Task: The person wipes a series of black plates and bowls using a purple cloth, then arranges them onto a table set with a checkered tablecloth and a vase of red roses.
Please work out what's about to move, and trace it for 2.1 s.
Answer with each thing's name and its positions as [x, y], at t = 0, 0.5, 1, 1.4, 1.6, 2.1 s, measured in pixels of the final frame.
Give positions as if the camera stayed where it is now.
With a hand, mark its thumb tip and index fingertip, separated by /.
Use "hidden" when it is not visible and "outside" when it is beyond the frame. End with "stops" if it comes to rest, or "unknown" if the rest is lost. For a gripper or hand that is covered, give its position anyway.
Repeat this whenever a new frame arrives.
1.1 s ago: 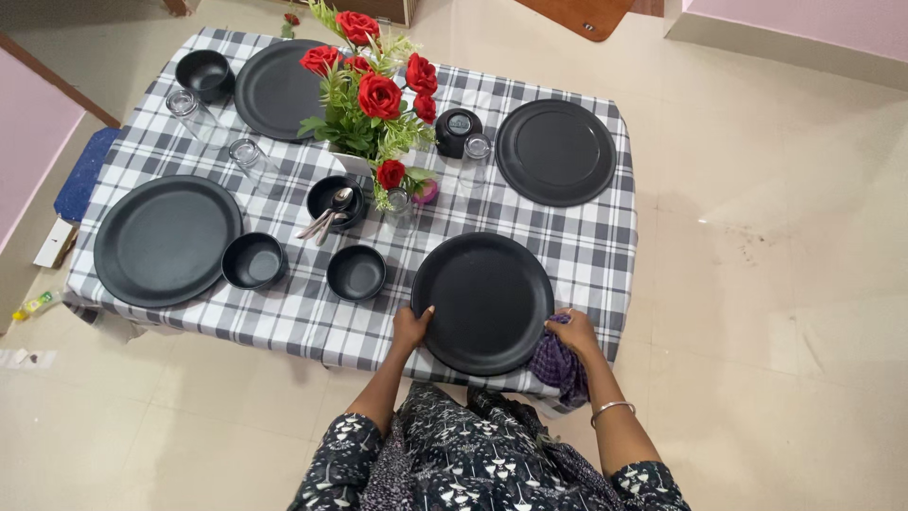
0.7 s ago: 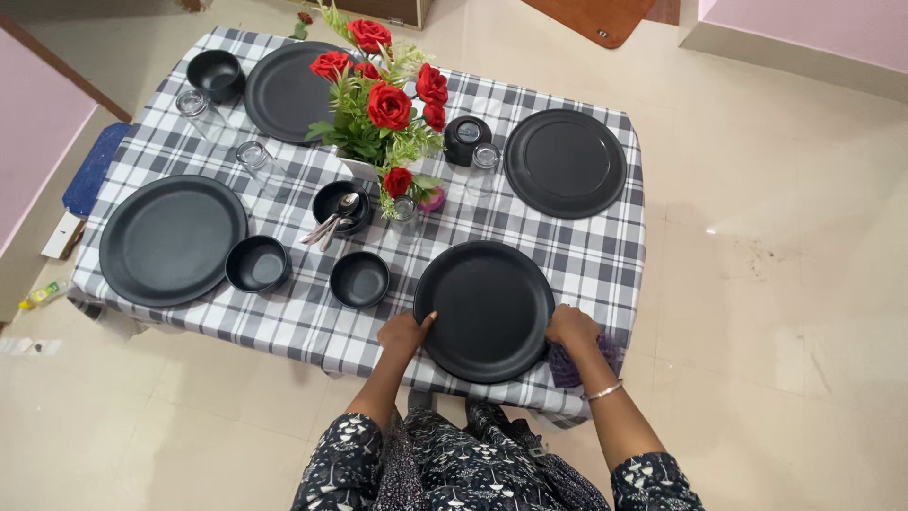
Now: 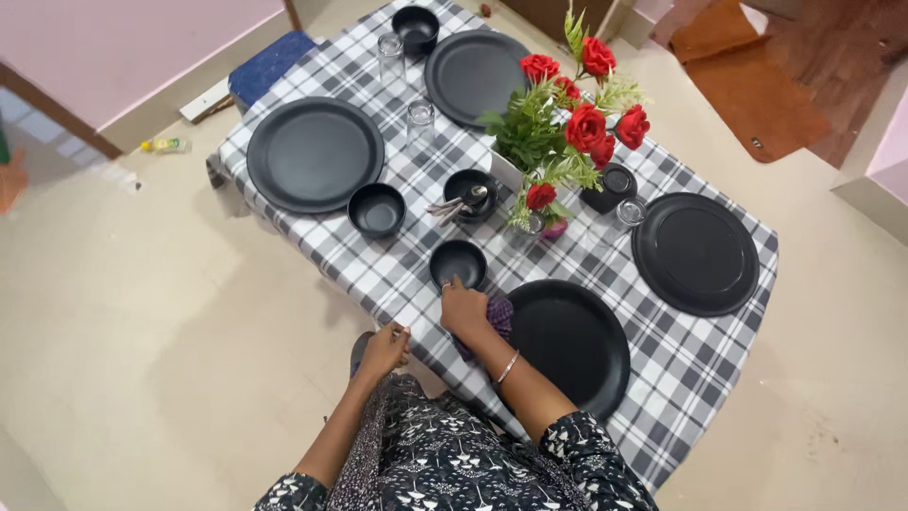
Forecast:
purple checkered cloth: [495, 315] [458, 338] [464, 358] [446, 302] [456, 291] [417, 271]
small black bowl: [458, 265] [429, 241] [443, 259] [437, 245] [420, 230] [380, 182]
left hand: [409, 328]/[405, 328] [378, 281]/[376, 285] [419, 297]/[437, 288] [453, 266]/[452, 271] [447, 261]/[451, 270] [431, 235]/[428, 245]
right hand: [451, 308]/[449, 286] [428, 299]/[438, 293] [433, 323]/[444, 305] [456, 286]/[469, 286] [475, 257]/[484, 253] [431, 242]/[441, 238]

